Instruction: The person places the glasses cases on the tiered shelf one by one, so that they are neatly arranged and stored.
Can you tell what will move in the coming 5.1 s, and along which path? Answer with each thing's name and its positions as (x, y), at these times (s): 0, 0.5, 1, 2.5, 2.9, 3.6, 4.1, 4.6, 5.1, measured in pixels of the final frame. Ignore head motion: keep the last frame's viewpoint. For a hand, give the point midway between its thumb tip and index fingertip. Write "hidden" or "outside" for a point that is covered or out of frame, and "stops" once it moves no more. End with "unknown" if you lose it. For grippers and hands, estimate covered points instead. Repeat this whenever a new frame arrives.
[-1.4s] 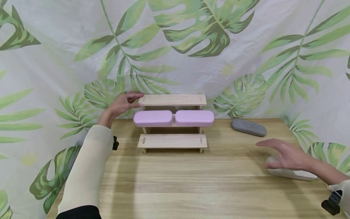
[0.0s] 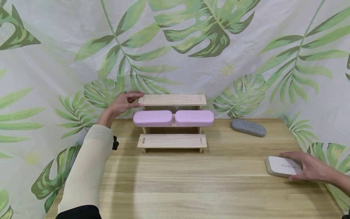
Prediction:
white glasses case: (290, 168) (289, 168) (289, 168) (278, 160) (271, 157) (258, 153) (251, 151) (240, 149) (232, 147)
right hand: (276, 165) (276, 167) (276, 167) (264, 159) (258, 155) (246, 152) (238, 150) (229, 147) (221, 146)

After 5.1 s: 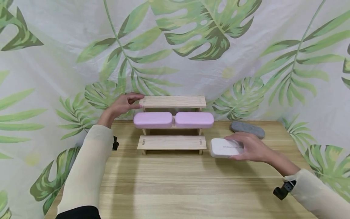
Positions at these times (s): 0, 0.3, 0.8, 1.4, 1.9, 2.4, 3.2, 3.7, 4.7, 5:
white glasses case: (232, 148) (226, 148) (216, 148) (203, 147) (193, 147) (185, 148) (173, 144) (167, 143) (162, 142) (159, 141)
right hand: (221, 148) (215, 148) (206, 147) (194, 147) (183, 148) (175, 148) (164, 145) (159, 142) (154, 142) (151, 141)

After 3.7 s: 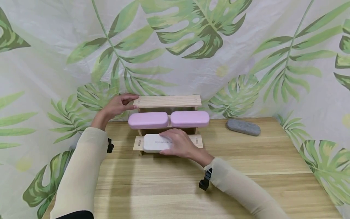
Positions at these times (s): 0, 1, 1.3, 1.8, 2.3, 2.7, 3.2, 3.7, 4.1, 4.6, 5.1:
white glasses case: (163, 143) (157, 142) (155, 141) (152, 141) (152, 141) (152, 141) (151, 141) (149, 141) stops
right hand: (154, 143) (149, 142) (146, 141) (144, 141) (147, 142) (149, 142) (148, 142) (146, 142) stops

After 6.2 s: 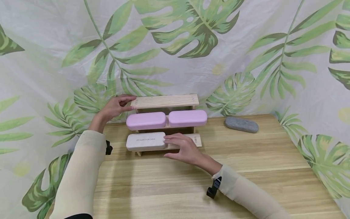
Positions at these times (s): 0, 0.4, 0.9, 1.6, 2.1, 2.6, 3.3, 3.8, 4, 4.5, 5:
right hand: (158, 148) (168, 150) (180, 150) (194, 148) (204, 145) (212, 138) (222, 130) (227, 128) (229, 127) stops

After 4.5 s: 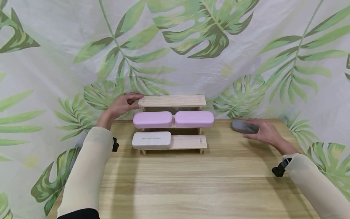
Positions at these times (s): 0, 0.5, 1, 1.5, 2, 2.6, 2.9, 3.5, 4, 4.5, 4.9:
gray glasses case: (249, 128) (248, 128) (248, 128) (249, 128) (249, 131) (250, 134) (250, 135) (249, 136) (245, 136) (237, 135) (232, 137)
right hand: (237, 128) (237, 128) (237, 128) (237, 128) (236, 131) (238, 134) (238, 134) (238, 135) (235, 135) (227, 135) (222, 136)

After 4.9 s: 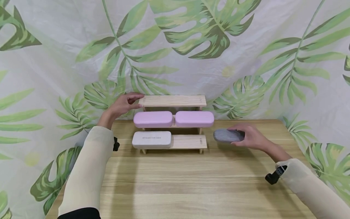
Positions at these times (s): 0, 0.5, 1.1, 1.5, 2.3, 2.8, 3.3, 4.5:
gray glasses case: (232, 137) (225, 139) (218, 139) (212, 140) (204, 141) (200, 141) (196, 141) (194, 141)
right hand: (222, 136) (217, 138) (209, 139) (204, 139) (196, 141) (192, 142) (188, 142) (187, 141)

